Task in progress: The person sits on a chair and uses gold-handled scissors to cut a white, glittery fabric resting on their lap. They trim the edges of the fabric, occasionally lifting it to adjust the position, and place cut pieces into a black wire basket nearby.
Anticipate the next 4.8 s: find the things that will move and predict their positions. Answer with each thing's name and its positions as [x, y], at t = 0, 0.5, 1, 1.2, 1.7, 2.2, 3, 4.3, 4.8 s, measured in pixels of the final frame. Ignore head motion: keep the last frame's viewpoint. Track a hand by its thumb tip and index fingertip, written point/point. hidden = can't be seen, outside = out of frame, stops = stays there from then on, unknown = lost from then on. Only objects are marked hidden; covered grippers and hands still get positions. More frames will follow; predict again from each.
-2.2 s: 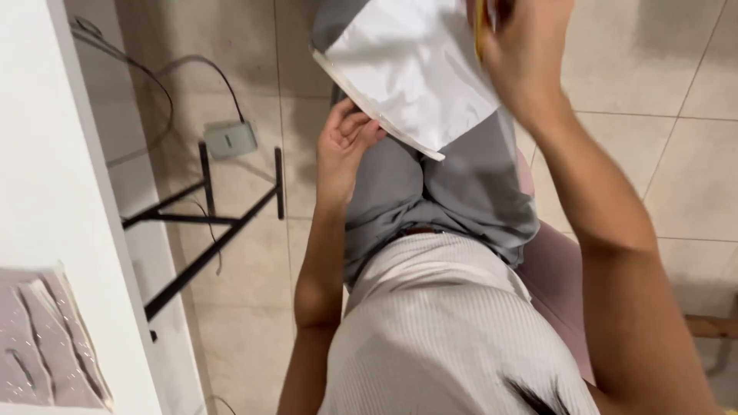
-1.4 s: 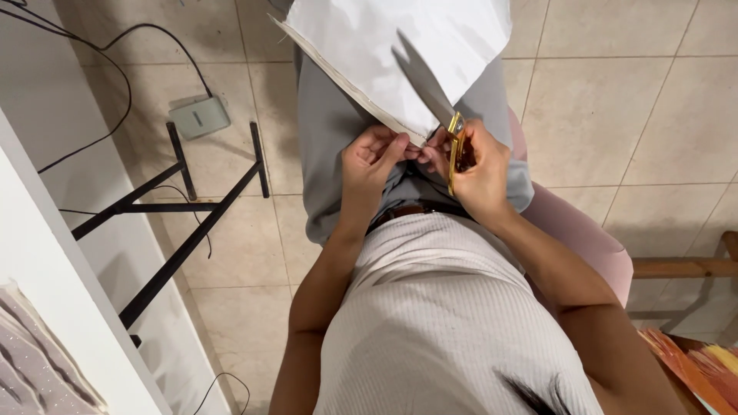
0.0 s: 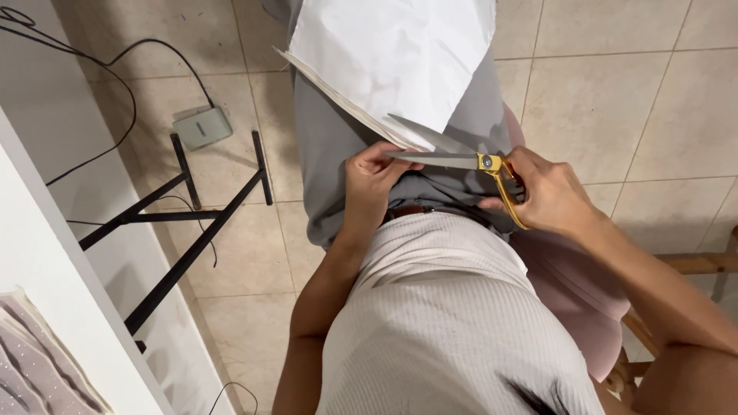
gold-handled scissors: [479, 163] [468, 165] [475, 168] [476, 167] [477, 165] [514, 148] [439, 149] [421, 165] [516, 123]
white fabric piece with beige edge: [390, 63] [393, 71] [396, 71] [397, 72] [395, 75] [398, 75] [403, 73] stops
left hand: [413, 155]/[411, 154] [423, 165]/[412, 160] [426, 163]/[415, 158] [426, 162]/[414, 154] [388, 139]/[392, 125] [407, 146]/[404, 134] [418, 154]/[407, 134] [408, 144]/[399, 138] [415, 146]/[398, 130]
right hand: [485, 204]/[513, 175] [478, 214]/[503, 185] [484, 211]/[512, 189] [483, 205]/[517, 186] [480, 202]/[513, 180] [491, 181]/[511, 177] [439, 156]/[454, 155] [445, 155]/[449, 160] [507, 169]/[526, 154]

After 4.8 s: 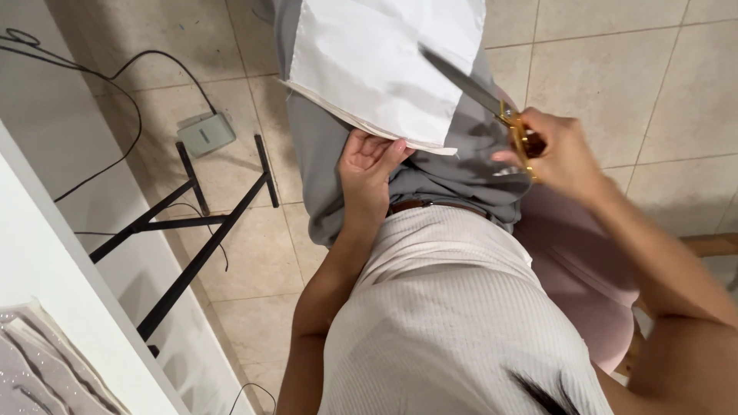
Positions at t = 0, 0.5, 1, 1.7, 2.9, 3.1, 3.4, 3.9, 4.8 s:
gold-handled scissors: [503, 111] [485, 155] [485, 164] [479, 157] [464, 160] stops
white fabric piece with beige edge: [385, 67] [381, 66] [382, 71] [382, 73] [387, 80] stops
left hand: [402, 141]/[384, 126] [406, 148]/[376, 115] [407, 150]/[369, 113] [411, 152]/[368, 115] [415, 158]/[357, 112] [415, 160]/[357, 114] [416, 159]/[357, 113] [415, 160]/[356, 114] [417, 170]/[366, 123]
right hand: [497, 158]/[515, 141] [497, 199]/[514, 173] [496, 207]/[510, 180] [490, 200]/[510, 169] [470, 200]/[492, 171] [472, 201]/[497, 171] [473, 201]/[502, 172] stops

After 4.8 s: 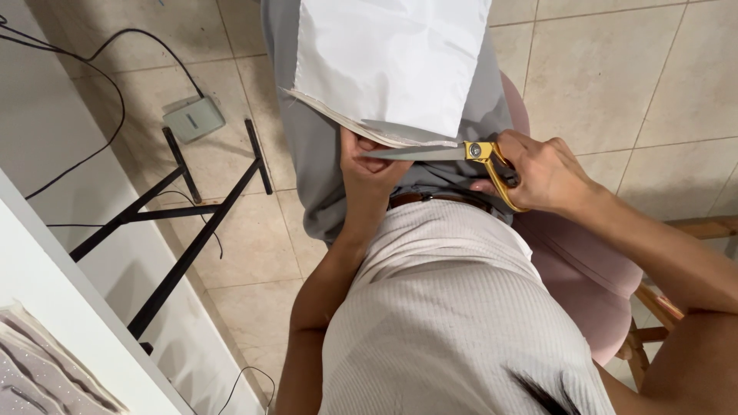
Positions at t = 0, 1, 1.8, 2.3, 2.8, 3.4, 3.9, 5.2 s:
gold-handled scissors: [466, 151] [512, 106] [490, 97] [494, 92] [520, 168] [520, 169] [519, 172] [472, 149]
left hand: [414, 161]/[360, 111] [415, 149]/[368, 101] [407, 140]/[382, 113] [381, 137]/[380, 130] [390, 134]/[383, 128] [392, 133]/[384, 127] [391, 135]/[383, 123] [402, 153]/[383, 133]
right hand: [474, 190]/[505, 164] [481, 162]/[495, 153] [427, 141]/[455, 141] [430, 138]/[456, 140] [531, 213]/[536, 162] [528, 211]/[559, 193] [526, 212]/[556, 194] [480, 190]/[514, 162]

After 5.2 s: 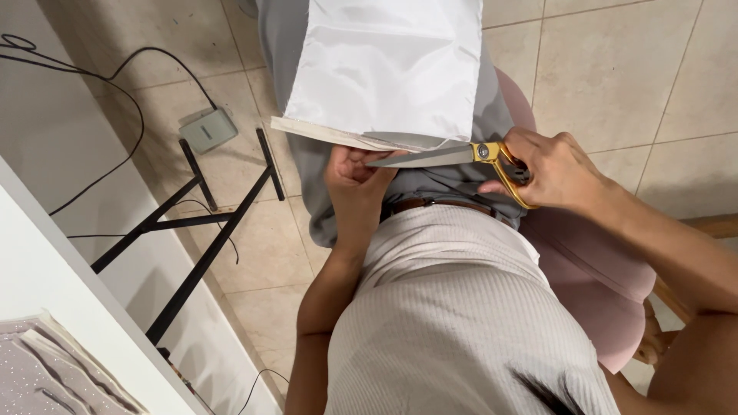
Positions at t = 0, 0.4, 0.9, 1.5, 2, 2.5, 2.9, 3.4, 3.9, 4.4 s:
gold-handled scissors: [473, 151] [465, 153] [464, 152] [462, 148] [487, 192] [405, 154] [406, 161] [413, 157] [523, 160] [527, 162]
left hand: [400, 158]/[381, 139] [406, 166]/[380, 147] [405, 171]/[380, 159] [402, 153]/[372, 135] [411, 147]/[385, 120] [399, 148]/[385, 130] [375, 127]/[375, 114] [360, 136]/[364, 136] [372, 143]/[364, 135] [373, 142]/[366, 130]
right hand: [482, 192]/[516, 163] [475, 197]/[503, 164] [474, 195]/[505, 164] [475, 202]/[499, 164] [460, 218]/[451, 189] [414, 195]/[408, 138] [412, 200]/[407, 146] [417, 199]/[415, 141] [541, 210]/[558, 174] [538, 207]/[559, 178]

